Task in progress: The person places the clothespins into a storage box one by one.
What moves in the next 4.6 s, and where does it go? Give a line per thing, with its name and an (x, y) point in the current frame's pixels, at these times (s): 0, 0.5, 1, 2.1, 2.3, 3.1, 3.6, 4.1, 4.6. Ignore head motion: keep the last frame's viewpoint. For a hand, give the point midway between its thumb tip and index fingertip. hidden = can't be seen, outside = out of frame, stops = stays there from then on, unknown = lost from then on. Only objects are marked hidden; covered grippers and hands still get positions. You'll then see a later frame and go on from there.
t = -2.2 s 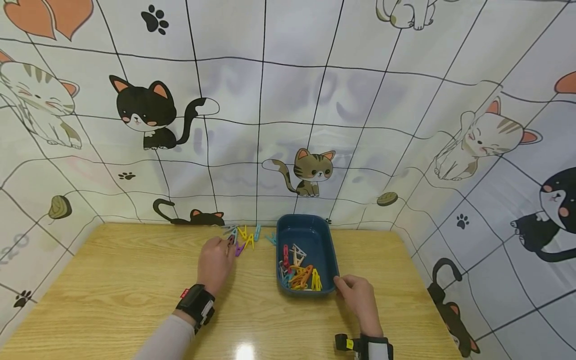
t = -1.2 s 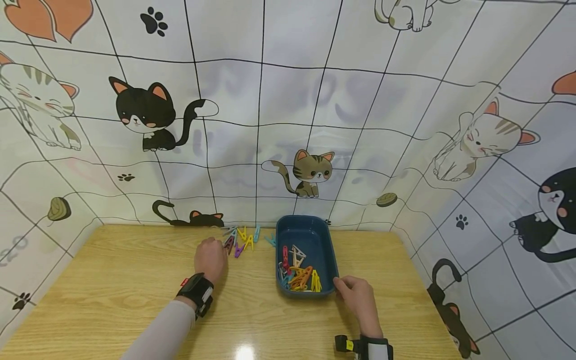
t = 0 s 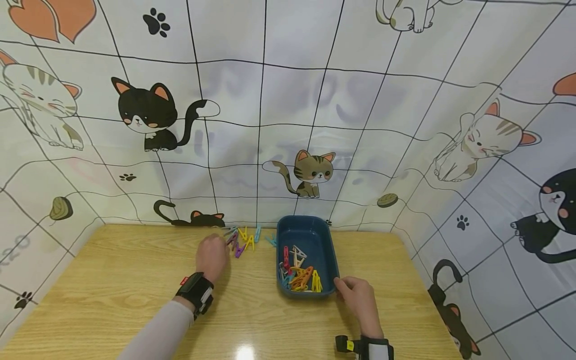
dark maroon clothespin: (231, 239) (255, 240) (279, 242) (289, 255) stops
left hand: (226, 250) (248, 249) (271, 251) (295, 260) (291, 258) (260, 249) (240, 246) (225, 247) (222, 249)

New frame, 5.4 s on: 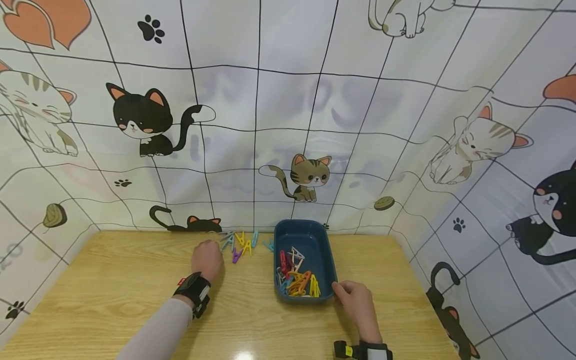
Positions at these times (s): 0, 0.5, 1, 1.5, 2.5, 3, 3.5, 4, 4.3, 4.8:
pale blue clothespin: (228, 241) (232, 241) (251, 239) (280, 247) (298, 258) (313, 265) stops
left hand: (218, 255) (223, 256) (240, 256) (267, 259) (289, 267) (275, 263) (254, 256) (244, 255) stops

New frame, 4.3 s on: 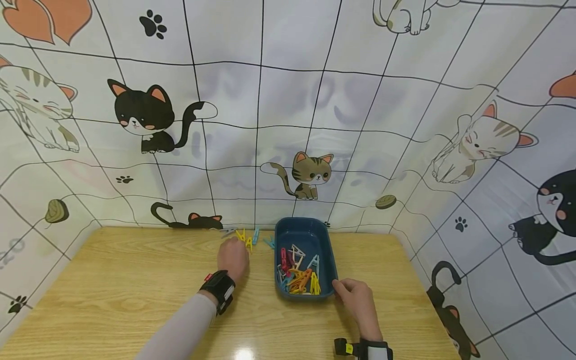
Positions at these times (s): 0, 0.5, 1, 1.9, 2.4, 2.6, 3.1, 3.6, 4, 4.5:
yellow clothespin: (248, 243) (248, 243) (249, 243) (253, 242) (265, 240) (273, 242) (293, 253) (293, 258) stops
left hand: (244, 252) (244, 250) (246, 250) (248, 251) (257, 251) (266, 252) (287, 260) (290, 263) (281, 259) (260, 246)

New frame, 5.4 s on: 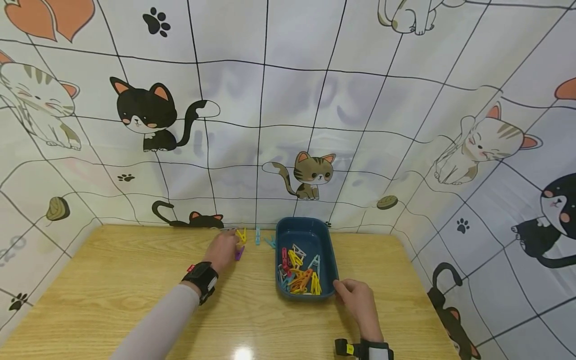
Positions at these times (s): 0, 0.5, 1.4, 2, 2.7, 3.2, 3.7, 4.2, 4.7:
purple clothespin: (239, 254) (241, 253) (245, 249) (261, 250) (297, 261) (304, 270) (316, 268) stops
left hand: (239, 246) (237, 247) (241, 254) (259, 259) (295, 270) (300, 270) (294, 265) (276, 254) (253, 244)

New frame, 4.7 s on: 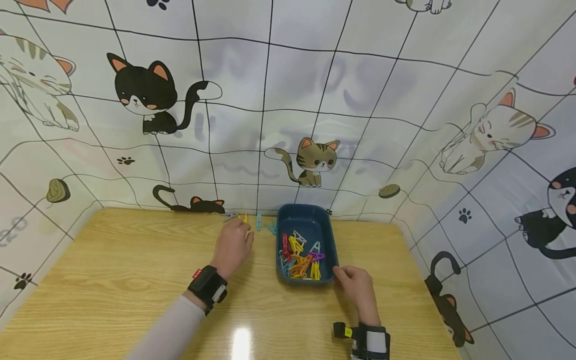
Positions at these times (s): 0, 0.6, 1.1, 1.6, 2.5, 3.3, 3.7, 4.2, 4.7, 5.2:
gray clothespin: (229, 216) (229, 216) (229, 216) (231, 216) (231, 217) (243, 225) (263, 234) (286, 252) (304, 259) (311, 269)
left hand: (254, 231) (239, 222) (229, 222) (228, 222) (226, 223) (242, 234) (260, 244) (285, 260) (300, 267) (303, 267)

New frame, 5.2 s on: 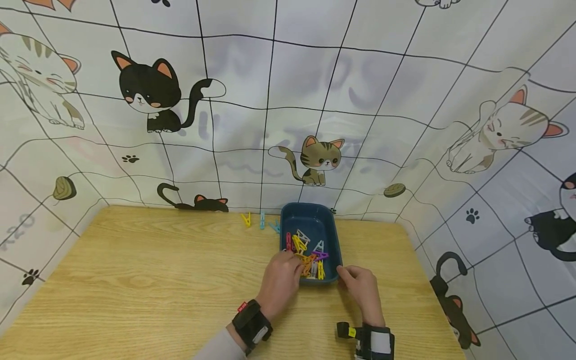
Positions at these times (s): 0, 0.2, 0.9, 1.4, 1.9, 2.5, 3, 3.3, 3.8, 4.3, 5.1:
yellow clothespin: (247, 219) (247, 219) (247, 219) (247, 219) (247, 219) (247, 219) (249, 220) (249, 220) (249, 220) (247, 215) (261, 221)
left hand: (306, 266) (300, 261) (274, 239) (260, 220) (252, 215) (243, 216) (244, 216) (244, 217) (243, 219) (241, 222) (257, 230)

